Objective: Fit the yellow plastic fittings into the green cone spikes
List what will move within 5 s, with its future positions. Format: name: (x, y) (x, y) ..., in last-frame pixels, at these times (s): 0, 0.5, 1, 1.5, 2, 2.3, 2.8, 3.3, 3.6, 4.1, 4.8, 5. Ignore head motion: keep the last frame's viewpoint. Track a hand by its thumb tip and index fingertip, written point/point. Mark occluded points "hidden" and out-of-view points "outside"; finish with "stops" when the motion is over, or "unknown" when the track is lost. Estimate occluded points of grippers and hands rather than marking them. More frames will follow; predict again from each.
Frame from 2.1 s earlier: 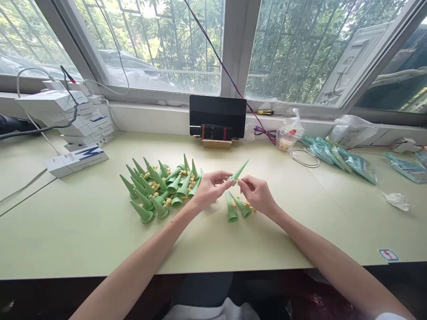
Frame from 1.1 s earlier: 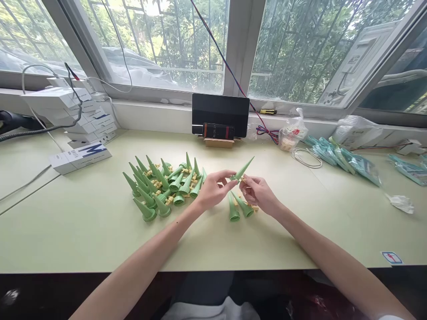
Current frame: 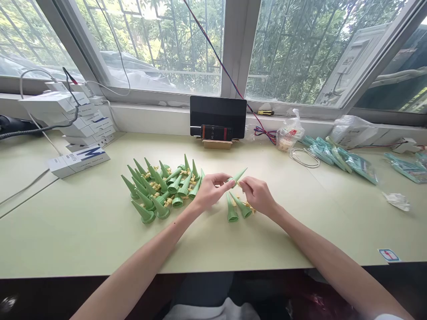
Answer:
green cone spike: (237, 177) (239, 174) (241, 174) (237, 177) (239, 175) (238, 177) (238, 179) (238, 180) (238, 180) (228, 184) (223, 195) (223, 202)
left hand: (238, 182)/(236, 185) (238, 184)/(238, 179) (238, 184)/(239, 177) (238, 186)/(238, 182) (238, 182)/(239, 179) (235, 184)/(241, 184) (234, 187)/(227, 197) (234, 187)/(229, 198) (233, 186)/(231, 197) (231, 185)/(229, 176) (225, 188)/(227, 183) (227, 182)/(229, 182)
right hand: (241, 184)/(245, 193) (242, 179)/(244, 189) (241, 180)/(245, 189) (240, 180)/(242, 190) (242, 179)/(244, 189) (235, 188)/(240, 191) (232, 191)/(239, 196) (232, 191)/(239, 197) (232, 190)/(240, 196) (235, 187)/(238, 196) (239, 183)/(242, 191) (239, 185)/(241, 191)

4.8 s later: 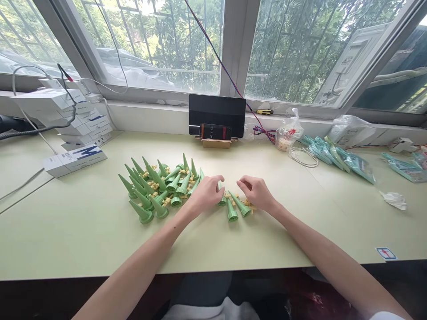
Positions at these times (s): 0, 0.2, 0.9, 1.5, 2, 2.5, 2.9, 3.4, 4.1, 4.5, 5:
left hand: (224, 188)/(226, 182) (226, 182)/(228, 182) (233, 183)/(232, 189) (231, 183)/(232, 188) (231, 182)/(233, 187) (231, 180)/(231, 187) (232, 181)/(231, 188) (233, 180)/(231, 188) (232, 181)/(232, 188) (231, 179)/(231, 188) (227, 178)/(219, 191)
right hand: (238, 182)/(241, 190) (238, 184)/(240, 190) (239, 194)/(241, 197) (238, 190)/(240, 195) (236, 187)/(237, 191) (234, 188)/(234, 186) (239, 181)/(236, 183) (240, 178)/(238, 185) stops

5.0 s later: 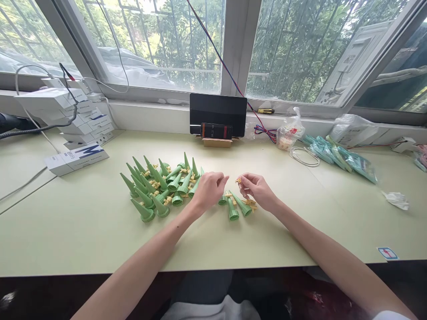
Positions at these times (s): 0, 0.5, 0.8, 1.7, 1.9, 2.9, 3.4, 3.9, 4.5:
green cone spike: (223, 199) (223, 199) (223, 199) (225, 199) (225, 198) (221, 180) stops
left hand: (228, 177)/(219, 190) (227, 184)/(227, 190) (225, 186)/(223, 197) (226, 186)/(225, 195) (227, 185)/(228, 190) (224, 177)/(228, 177) stops
right hand: (241, 177)/(238, 184) (241, 177)/(238, 185) (241, 178)/(239, 185) (239, 179)/(238, 187) (239, 180)/(239, 188) (238, 180)/(238, 186) (238, 183)/(236, 184) (239, 184)/(236, 185) (236, 187)/(234, 186)

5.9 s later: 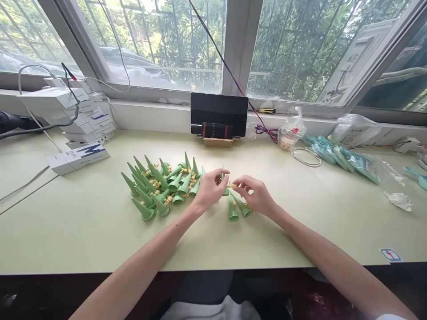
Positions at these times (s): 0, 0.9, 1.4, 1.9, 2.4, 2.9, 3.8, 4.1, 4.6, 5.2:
right hand: (235, 188)/(233, 187) (235, 188)/(234, 189) (236, 186)/(236, 193) (238, 184)/(243, 197) (233, 192)/(243, 199) (235, 190)/(248, 197) (235, 190)/(249, 198) (235, 189)/(242, 197) (236, 187)/(247, 197) (235, 192)/(239, 199)

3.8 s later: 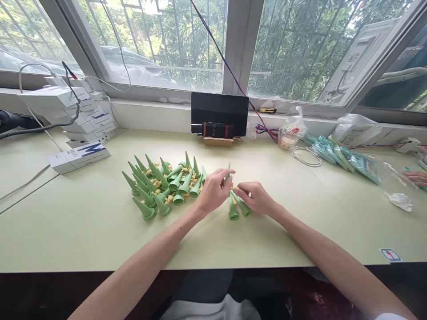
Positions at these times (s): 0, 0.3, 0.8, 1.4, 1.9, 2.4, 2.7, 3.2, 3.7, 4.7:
right hand: (236, 190)/(250, 197) (235, 188)/(243, 196) (237, 187)/(247, 196) (235, 192)/(240, 198) (235, 189)/(238, 196) (236, 187)/(240, 194) (235, 191)/(239, 196) (235, 192)/(238, 198) (235, 190)/(239, 197) (235, 193)/(236, 195)

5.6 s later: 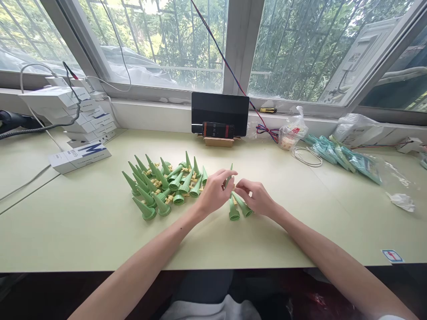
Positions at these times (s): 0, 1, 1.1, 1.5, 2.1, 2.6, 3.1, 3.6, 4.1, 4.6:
left hand: (234, 179)/(240, 176) (232, 176)/(235, 169) (233, 177)/(235, 168) (236, 181)/(237, 168) (236, 186)/(238, 168) (238, 187)/(240, 170) stops

